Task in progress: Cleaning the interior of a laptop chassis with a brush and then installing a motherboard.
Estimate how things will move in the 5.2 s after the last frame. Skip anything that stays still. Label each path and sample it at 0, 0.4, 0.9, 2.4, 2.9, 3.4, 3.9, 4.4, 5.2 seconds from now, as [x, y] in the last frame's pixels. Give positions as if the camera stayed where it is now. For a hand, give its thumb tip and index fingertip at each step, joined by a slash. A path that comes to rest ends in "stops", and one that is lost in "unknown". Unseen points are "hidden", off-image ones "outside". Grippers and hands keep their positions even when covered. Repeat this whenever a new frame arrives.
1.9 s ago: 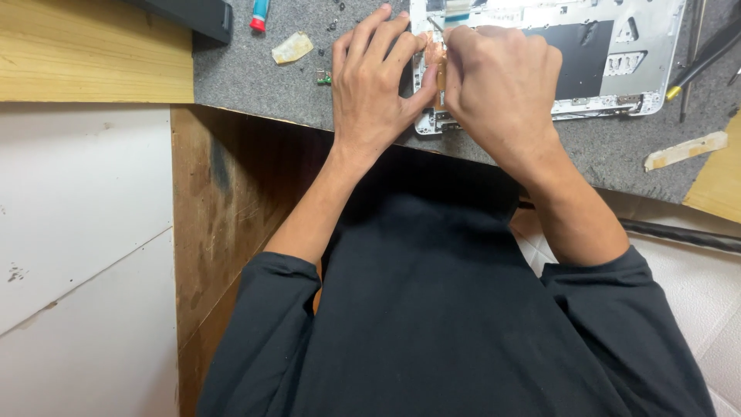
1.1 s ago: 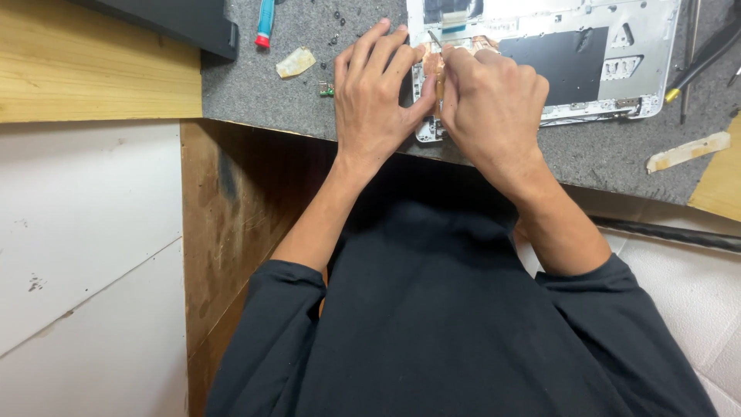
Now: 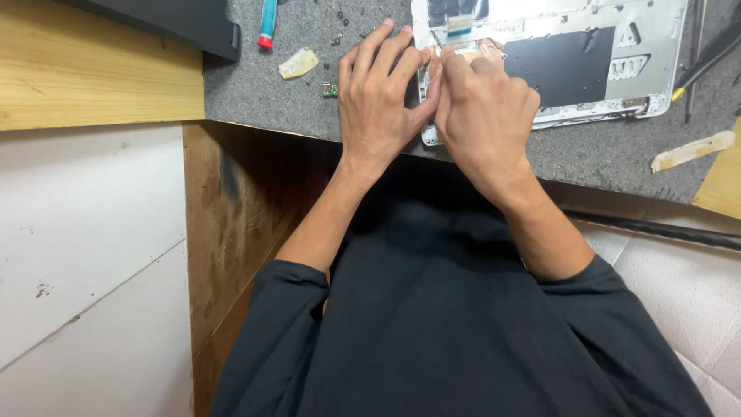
teal screwdriver with red cap: [441, 45] [443, 57] [489, 106] [552, 151] [523, 137] [506, 109] [508, 103] [504, 78] [553, 182]
left hand: [435, 65]/[424, 57] [435, 67]/[425, 55] [435, 69]/[435, 40] [468, 122]/[460, 65] [469, 140]/[482, 85] [466, 139]/[478, 85] [465, 138]/[477, 86] [462, 131]/[478, 82] [532, 170]/[526, 162]
right hand: [446, 63]/[451, 68] [446, 75]/[455, 88] [463, 93]/[457, 81] [541, 150]/[536, 124] [522, 134]/[510, 107] [522, 133]/[508, 106] [521, 127]/[509, 103] [512, 106]/[507, 80] [548, 182]/[533, 177]

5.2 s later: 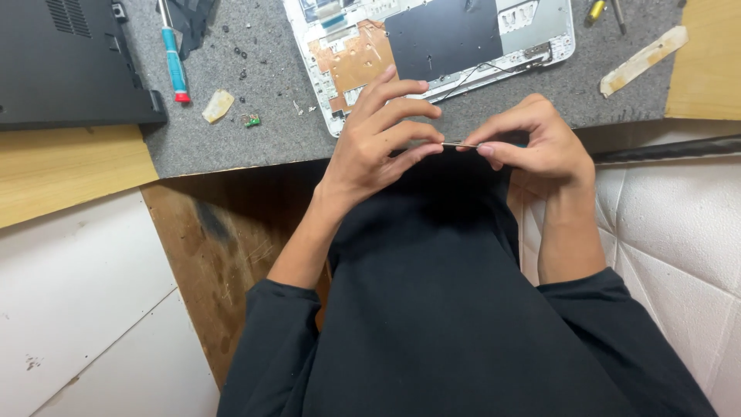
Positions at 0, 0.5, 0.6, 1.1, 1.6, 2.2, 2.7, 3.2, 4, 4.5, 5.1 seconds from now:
silver laptop chassis: [428, 17] [428, 17] [428, 17] [428, 17] [426, 7] [416, 45] [414, 42] [415, 44] [421, 23] stops
teal screwdriver with red cap: [480, 147] [516, 143] [541, 130] [604, 96] [590, 108] [602, 97] [604, 95] [605, 97] [598, 53] [597, 56] [580, 45]
left hand: [444, 144]/[435, 138] [374, 139]/[379, 137] [321, 129]/[338, 134] [381, 88]/[362, 105] [474, 79]/outside [470, 107]/[461, 34] [523, 119]/[526, 52] [529, 108]/[531, 62] [541, 88]/[538, 36] [549, 98]/[539, 37] [537, 107]/[543, 43]
right hand: [474, 149]/[462, 148] [517, 141]/[499, 154] [538, 126]/[515, 137] [614, 95]/[597, 71] [593, 99]/[580, 76] [608, 89]/[593, 65] [610, 84]/[593, 62] [609, 90]/[593, 67] [585, 70]/[609, 31] [590, 68]/[597, 39] [565, 70]/[573, 31]

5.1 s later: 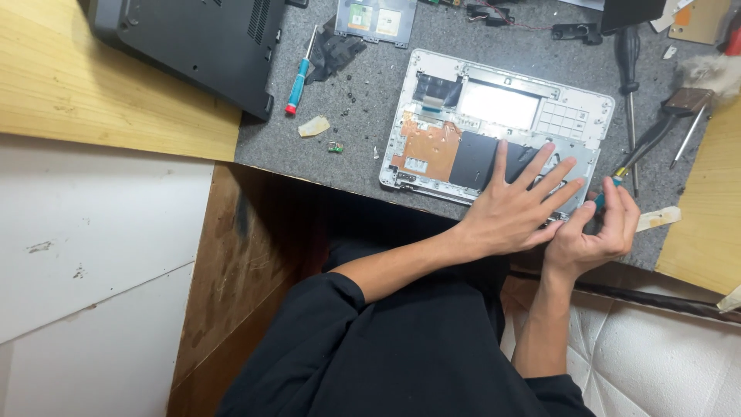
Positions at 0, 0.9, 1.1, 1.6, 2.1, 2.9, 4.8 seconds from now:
silver laptop chassis: [498, 131] [499, 132] [500, 132] [501, 138] [482, 141] [484, 141] [491, 142]
teal screwdriver with red cap: [609, 191] [594, 181] [593, 182] [633, 190] [662, 188] [692, 169] [685, 185]
left hand: [563, 224]/[582, 180] [560, 222]/[579, 179] [560, 222]/[579, 180] [546, 214]/[563, 165] [515, 215]/[534, 188] [553, 195]/[553, 171] [540, 188]/[551, 169]
right hand: [593, 205]/[607, 180] [589, 199]/[585, 181] [588, 200]/[585, 182] [596, 202]/[592, 190] [602, 205]/[600, 206] [596, 180]/[589, 161] unknown

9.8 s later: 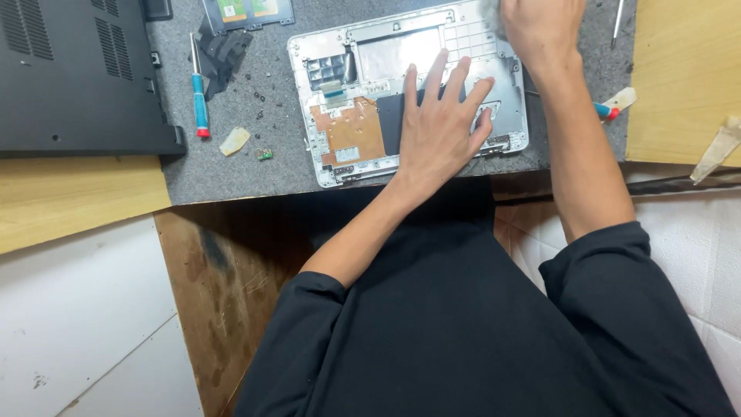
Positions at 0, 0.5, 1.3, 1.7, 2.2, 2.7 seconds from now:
black-handled brush with yellow tip: hidden outside outside outside outside [311, 61]
left hand: [486, 109]/[486, 84] [487, 103]/[484, 81] [487, 105]/[482, 77] [487, 105]/[481, 78] [486, 106]/[480, 79] [478, 104]/[472, 74]

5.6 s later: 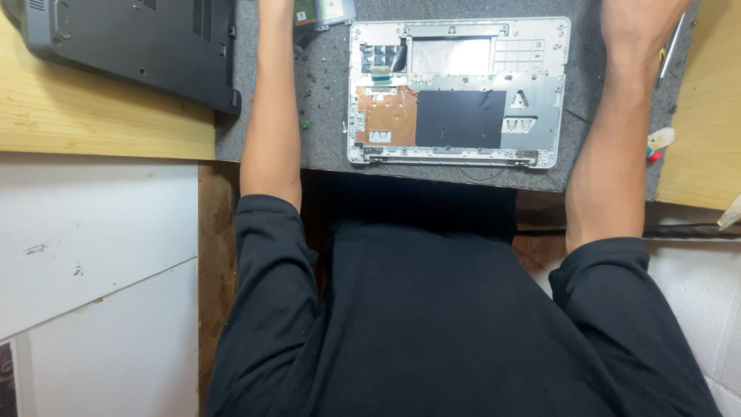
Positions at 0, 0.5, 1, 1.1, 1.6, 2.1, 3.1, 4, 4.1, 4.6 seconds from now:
green motherboard: hidden hidden [431, 67] [423, 67] [424, 67] [421, 84] [342, 113] [340, 104] [342, 102] [362, 98]

